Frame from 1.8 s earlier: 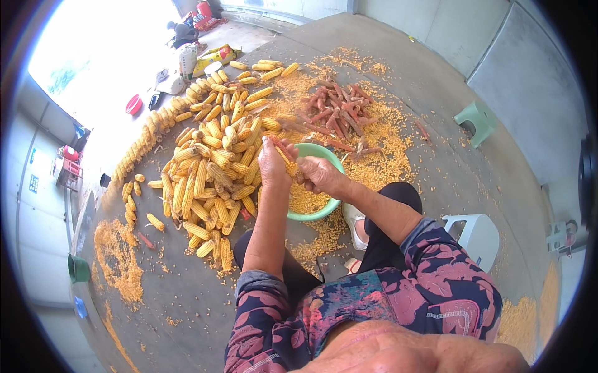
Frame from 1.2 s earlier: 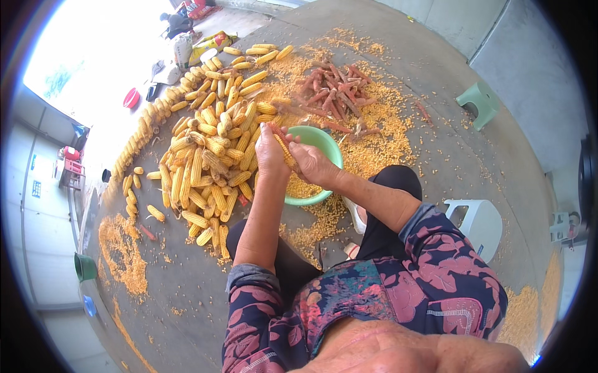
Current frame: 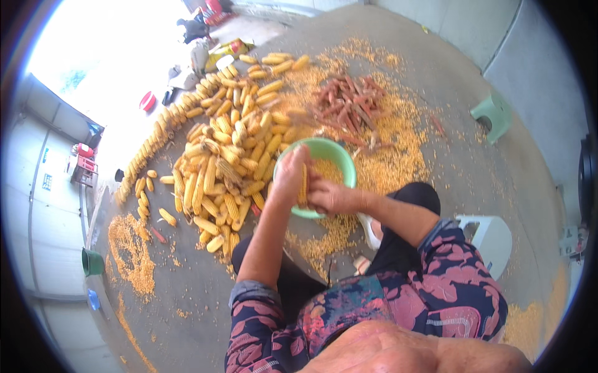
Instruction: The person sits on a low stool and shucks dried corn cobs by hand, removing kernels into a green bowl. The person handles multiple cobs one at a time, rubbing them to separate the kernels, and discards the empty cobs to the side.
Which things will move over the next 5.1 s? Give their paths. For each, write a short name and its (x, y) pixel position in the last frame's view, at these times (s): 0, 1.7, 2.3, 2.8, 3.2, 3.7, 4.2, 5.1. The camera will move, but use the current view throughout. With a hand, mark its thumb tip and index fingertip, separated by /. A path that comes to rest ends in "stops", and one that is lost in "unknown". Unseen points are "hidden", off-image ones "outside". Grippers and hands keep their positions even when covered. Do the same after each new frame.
corn cob with reddish core: (303, 181) (285, 160) (281, 158) (283, 158) (287, 160) (295, 164) (302, 161) (302, 162)
left hand: (301, 144)/(311, 154) (272, 140)/(288, 143) (265, 142)/(281, 140) (266, 140)/(282, 138) (269, 140)/(285, 137) (277, 141)/(294, 139) (285, 139)/(303, 136) (282, 141)/(302, 138)
right hand: (310, 199)/(306, 204) (288, 175)/(292, 194) (289, 167)/(283, 179) (291, 161)/(290, 177) (295, 157)/(292, 173) (299, 150)/(295, 164) (301, 143)/(298, 158) (300, 146)/(295, 158)

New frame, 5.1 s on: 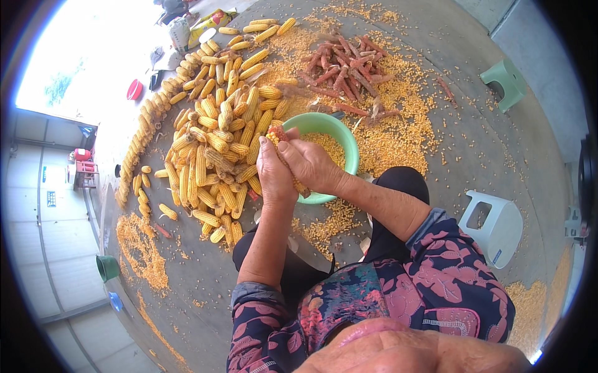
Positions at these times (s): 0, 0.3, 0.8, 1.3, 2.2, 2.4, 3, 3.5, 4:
corn cob with reddish core: (288, 160) (289, 161) (289, 161) (290, 160) (272, 157) (264, 154) (259, 156) (264, 157) (265, 157)
left hand: (262, 138)/(286, 129) (262, 138)/(285, 127) (266, 139)/(285, 129) (264, 137)/(280, 129) (243, 139)/(260, 132) (238, 140)/(255, 132) stops
right hand: (283, 145)/(280, 155) (288, 141)/(284, 151) (287, 139)/(279, 145) (292, 137)/(280, 149) (280, 144)/(267, 151) (272, 154)/(265, 156) (271, 159)/(270, 162) (277, 152)/(272, 162) (279, 152)/(272, 163)

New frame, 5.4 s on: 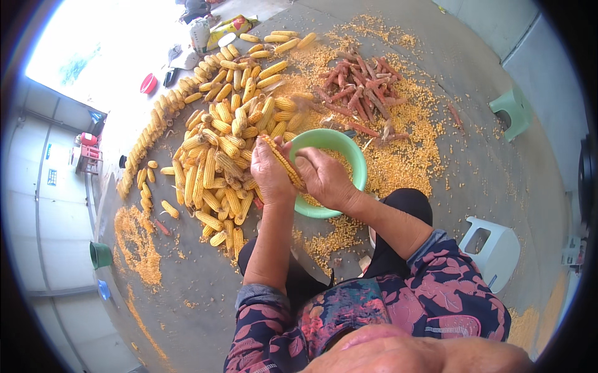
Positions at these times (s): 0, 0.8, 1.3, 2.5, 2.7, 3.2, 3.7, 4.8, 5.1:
corn cob with reddish core: (282, 162) (294, 153) (292, 159) (303, 151) (303, 148) (309, 143) (312, 134) (309, 132) (313, 135)
left hand: (259, 141)/(270, 138) (271, 142)/(294, 138) (268, 138)/(290, 135) (290, 138)/(313, 139) (292, 139)/(313, 139) (300, 138)/(323, 141) (308, 140)/(321, 140) (316, 142)/(321, 142) (319, 145)/(320, 134)
right hand: (297, 161)/(301, 155) (300, 164)/(293, 159) (295, 172)/(292, 161) (310, 151)/(294, 163) (312, 147)/(295, 160) (319, 142)/(304, 160) (329, 133)/(308, 160) (326, 136)/(312, 153) (328, 136)/(316, 152)

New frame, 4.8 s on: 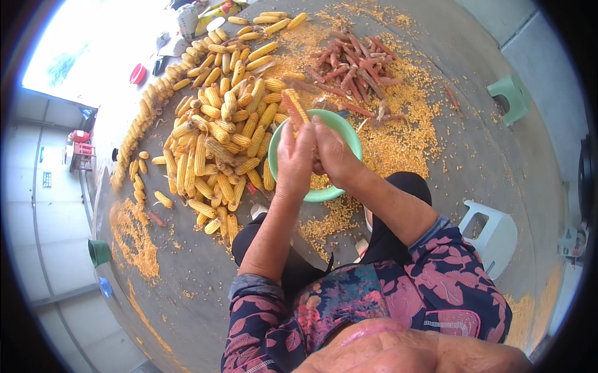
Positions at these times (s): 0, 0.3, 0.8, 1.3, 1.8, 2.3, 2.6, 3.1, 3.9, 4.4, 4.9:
corn cob with reddish core: (298, 114) (303, 116) (313, 111) (306, 110) (321, 121) stops
left hand: (306, 124)/(311, 124) (309, 127)/(310, 115) (278, 125)/(284, 120) (306, 129)/(321, 128) (326, 146)/(340, 150) (324, 150)/(340, 157) (320, 151)/(338, 158) (319, 147)/(338, 153) stops
right hand: (317, 117)/(302, 135) (319, 118)/(306, 134) (323, 107)/(308, 125) (320, 108)/(303, 122) (328, 101)/(311, 117) (324, 103)/(313, 119) (318, 105)/(309, 120) (323, 100)/(306, 116) (319, 105)/(307, 122) (320, 102)/(304, 123) (323, 99)/(304, 119)

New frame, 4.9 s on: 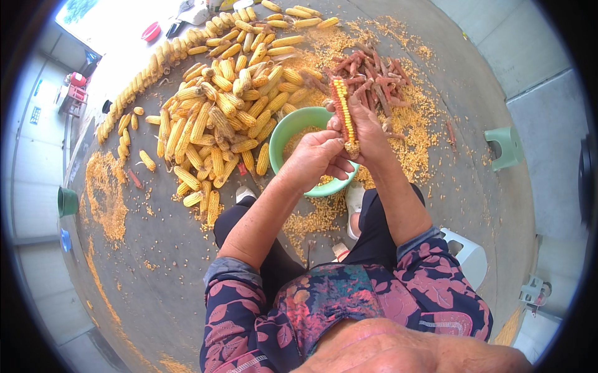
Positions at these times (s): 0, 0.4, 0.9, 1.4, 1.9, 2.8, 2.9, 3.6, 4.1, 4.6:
corn cob with reddish core: (346, 116) (346, 112) (339, 114) (345, 115) (340, 115) (334, 117) (332, 115) (333, 116) (334, 123) (338, 125)
left hand: (341, 142)/(352, 146) (343, 143)/(352, 139) (344, 131)/(351, 134) (340, 131)/(351, 133) (344, 144)/(354, 148) (339, 126)/(336, 133) (338, 127)/(332, 133) (344, 114)/(325, 99) (336, 117)/(331, 113) (330, 113)/(327, 106)
right hand: (357, 96)/(332, 109) (359, 90)/(331, 99) (349, 95)/(331, 107) (356, 95)/(333, 103) (350, 95)/(331, 108) (345, 100)/(328, 105) (344, 102)/(327, 109) (343, 115)/(320, 120) (345, 115)/(329, 137) (349, 116)/(333, 135)

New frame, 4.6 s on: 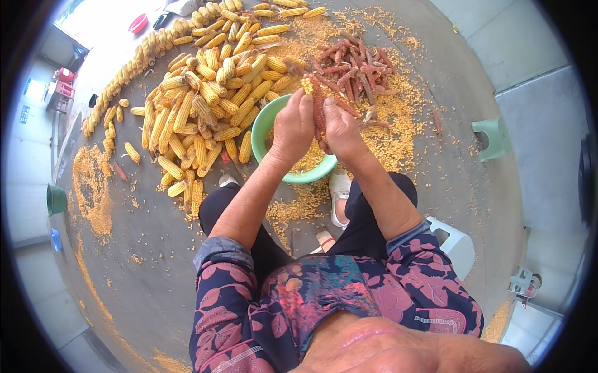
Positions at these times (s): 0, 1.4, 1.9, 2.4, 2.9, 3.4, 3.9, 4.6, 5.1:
corn cob with reddish core: (318, 110) (290, 117) (295, 107) (276, 98) (293, 106) (288, 113) (370, 56) hidden hidden
left hand: (308, 96)/(306, 90) (269, 81)/(291, 93) (279, 81)/(286, 84) (243, 90)/(251, 86) (292, 120)/(291, 121) (285, 115)/(288, 119) (250, 97)/(253, 98) (240, 188)/(238, 192) (250, 160)/(242, 160)
right hand: (328, 100)/(312, 119) (300, 113)/(290, 141) (309, 106)/(299, 126) (304, 98)/(296, 98) (311, 100)/(302, 96) (301, 94)/(296, 96) (287, 168)/(293, 160) (269, 208)/(273, 197) (280, 206)/(282, 195)

